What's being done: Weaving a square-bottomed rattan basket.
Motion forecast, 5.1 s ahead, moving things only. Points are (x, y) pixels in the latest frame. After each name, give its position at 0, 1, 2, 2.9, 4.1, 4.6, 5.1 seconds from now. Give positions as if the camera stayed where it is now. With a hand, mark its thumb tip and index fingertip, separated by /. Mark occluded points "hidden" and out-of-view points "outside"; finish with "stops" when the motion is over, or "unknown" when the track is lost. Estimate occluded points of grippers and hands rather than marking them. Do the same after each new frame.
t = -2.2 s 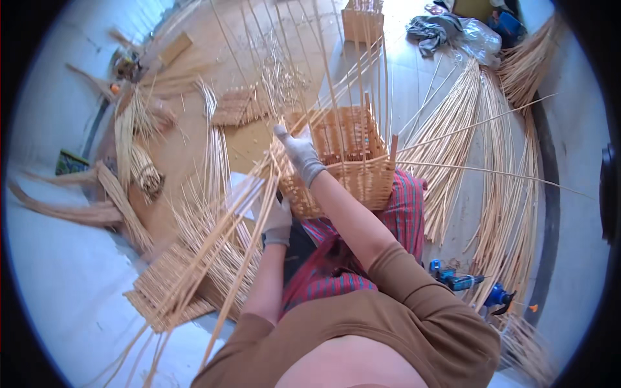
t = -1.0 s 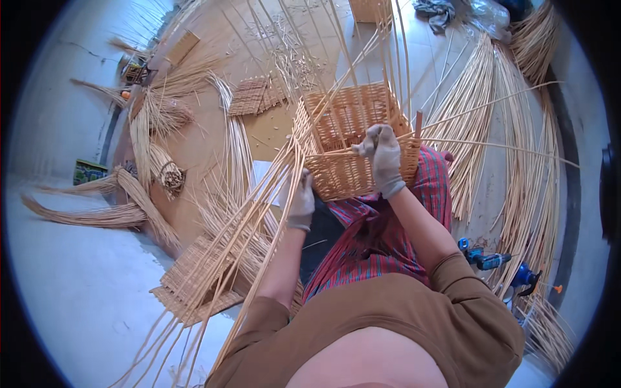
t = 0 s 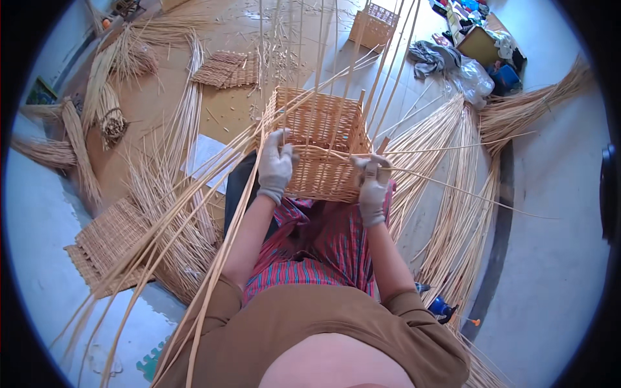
left hand: (294, 141)/(292, 135) (278, 153)/(275, 148) (215, 160)/(224, 141) (287, 139)/(263, 132) (325, 139)/(321, 140) (344, 140)/(344, 130) (361, 145)/(353, 134)
right hand: (370, 159)/(375, 152) (356, 174)/(351, 174) (348, 147)/(332, 164) (296, 89)/(299, 66) (387, 154)/(383, 146) (412, 158)/(416, 157) (426, 141)/(431, 131)

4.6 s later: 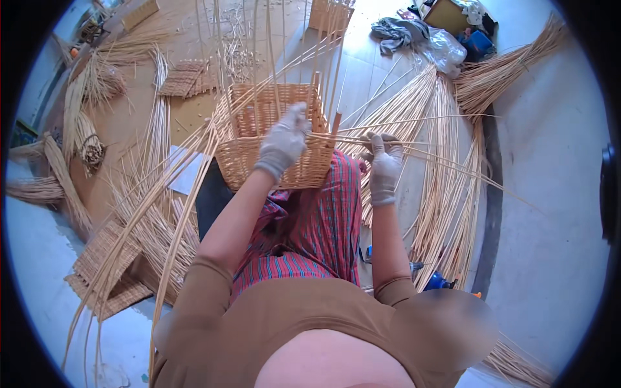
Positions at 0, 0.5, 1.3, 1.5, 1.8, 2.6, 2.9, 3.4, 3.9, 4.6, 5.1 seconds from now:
left hand: (300, 127)/(298, 117) (315, 129)/(306, 119) (282, 119)/(287, 111) (349, 105)/(349, 86) (239, 152)/(227, 146) (184, 176)/(202, 172) (229, 163)/(223, 153) (256, 135)/(251, 143) (250, 124)/(241, 126) (302, 136)/(297, 132) (201, 183)/(203, 175)
right hand: (375, 134)/(380, 132) (388, 114)/(393, 103) (324, 131)/(336, 120) (327, 125)/(337, 124) (331, 122)/(343, 117) (231, 153)/(219, 142) (314, 128)/(317, 127) (288, 99)/(293, 84) (333, 129)/(332, 127) (346, 154)/(351, 139) (223, 225)/(216, 211)

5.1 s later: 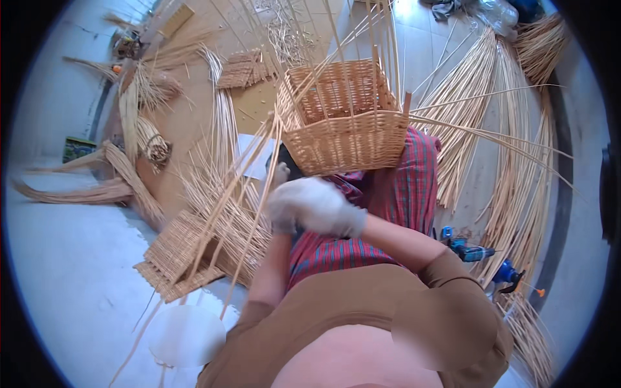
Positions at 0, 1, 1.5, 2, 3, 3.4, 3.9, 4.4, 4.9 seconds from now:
square woven rattan basket: (342, 118) (341, 115) (343, 115) (345, 118) (343, 117) (339, 116) (342, 116) (355, 116) (355, 114)
left hand: (269, 171)/(271, 162) (310, 123)/(294, 110) (308, 117)/(295, 109) (307, 135)/(295, 124) (375, 129)/(393, 99) (404, 130)/(401, 101) (414, 89)/(413, 68) (299, 152)/(286, 137) (303, 157)/(282, 136)
right hand: (293, 212)/(286, 198) (387, 100)/(385, 95) (294, 48)/(282, 30) (404, 113)/(402, 109) (415, 65)/(423, 42) (412, 119)/(421, 94) (401, 99)/(415, 90) (293, 86)/(317, 73) (303, 72)/(315, 71)

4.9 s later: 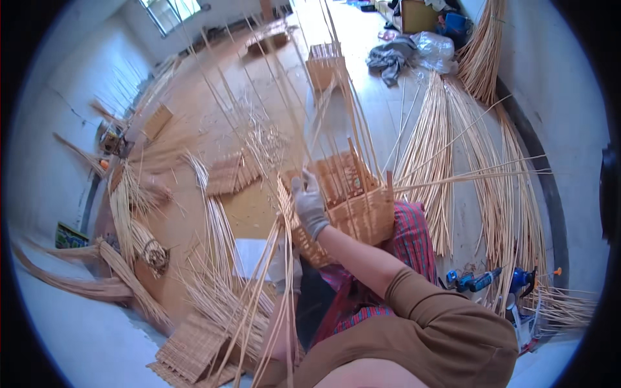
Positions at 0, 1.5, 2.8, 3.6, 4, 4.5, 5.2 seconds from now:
square woven rattan basket: (342, 204) (332, 209) (334, 208) (324, 215) (323, 214) (329, 207) (331, 207)
left hand: (304, 252)/(281, 237) (312, 230)/(300, 212) (347, 188)/(343, 196) (284, 262)/(285, 255) (256, 242)/(253, 227) (304, 229)/(285, 221) (301, 210)/(286, 209)
right hand: (290, 176)/(299, 173) (358, 198)/(352, 199) (371, 149)/(373, 125) (317, 313)/(293, 300) (336, 295)/(343, 294) (362, 192)/(358, 186) (288, 158)/(274, 130)

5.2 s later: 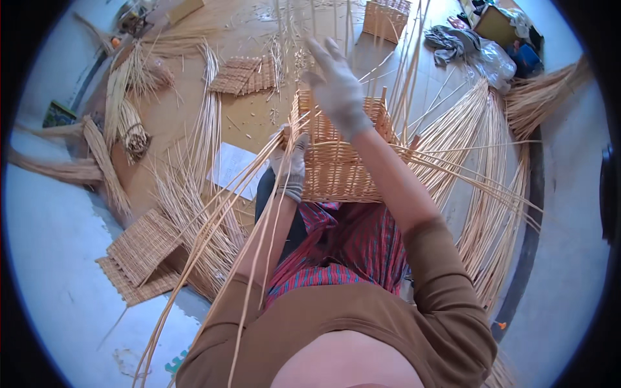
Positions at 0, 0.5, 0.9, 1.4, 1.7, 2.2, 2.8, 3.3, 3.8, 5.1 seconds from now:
square woven rattan basket: (340, 147) (341, 147) (340, 149) (339, 149) (342, 149) (340, 149) (330, 152) (348, 154) stops
left hand: (306, 137)/(290, 130) (297, 156)/(284, 143) (341, 139)/(337, 144) (356, 129)/(343, 134) (373, 133)/(367, 121) (377, 143)/(372, 143) (301, 182)/(281, 163) (287, 172)/(273, 150) (288, 167)/(280, 148) (292, 171)/(279, 154)
right hand: (320, 78)/(319, 42) (393, 153)/(393, 151) (367, 94)/(379, 66) (407, 149)/(405, 143) (448, 156)/(451, 156) (433, 102)/(460, 83) (381, 147)/(390, 131) (301, 94)/(341, 106) (269, 86)/(303, 46) (379, 142)/(360, 143)

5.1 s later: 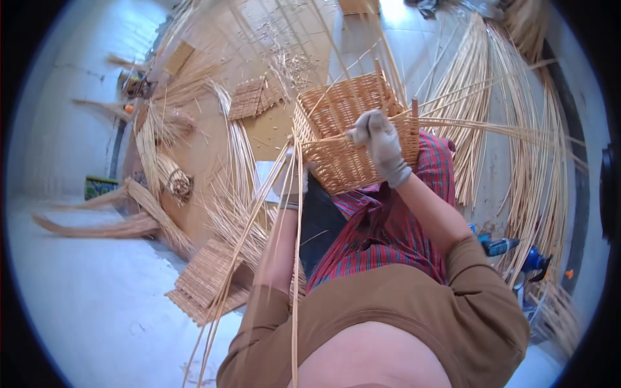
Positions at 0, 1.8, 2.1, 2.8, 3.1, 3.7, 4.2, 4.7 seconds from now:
left hand: (313, 167)/(297, 155) (370, 112)/(368, 122) (376, 118)/(369, 115) (300, 160)/(294, 149) (311, 149)/(307, 134) (326, 136)/(307, 130) (313, 138)/(293, 133) (344, 119)/(340, 129)
right hand: (373, 112)/(357, 119) (395, 76)/(403, 47) (404, 127)/(405, 101) (304, 216)/(298, 206) (357, 164)/(353, 160) (335, 129)/(333, 122) (391, 114)/(388, 109) (355, 71)/(345, 53)

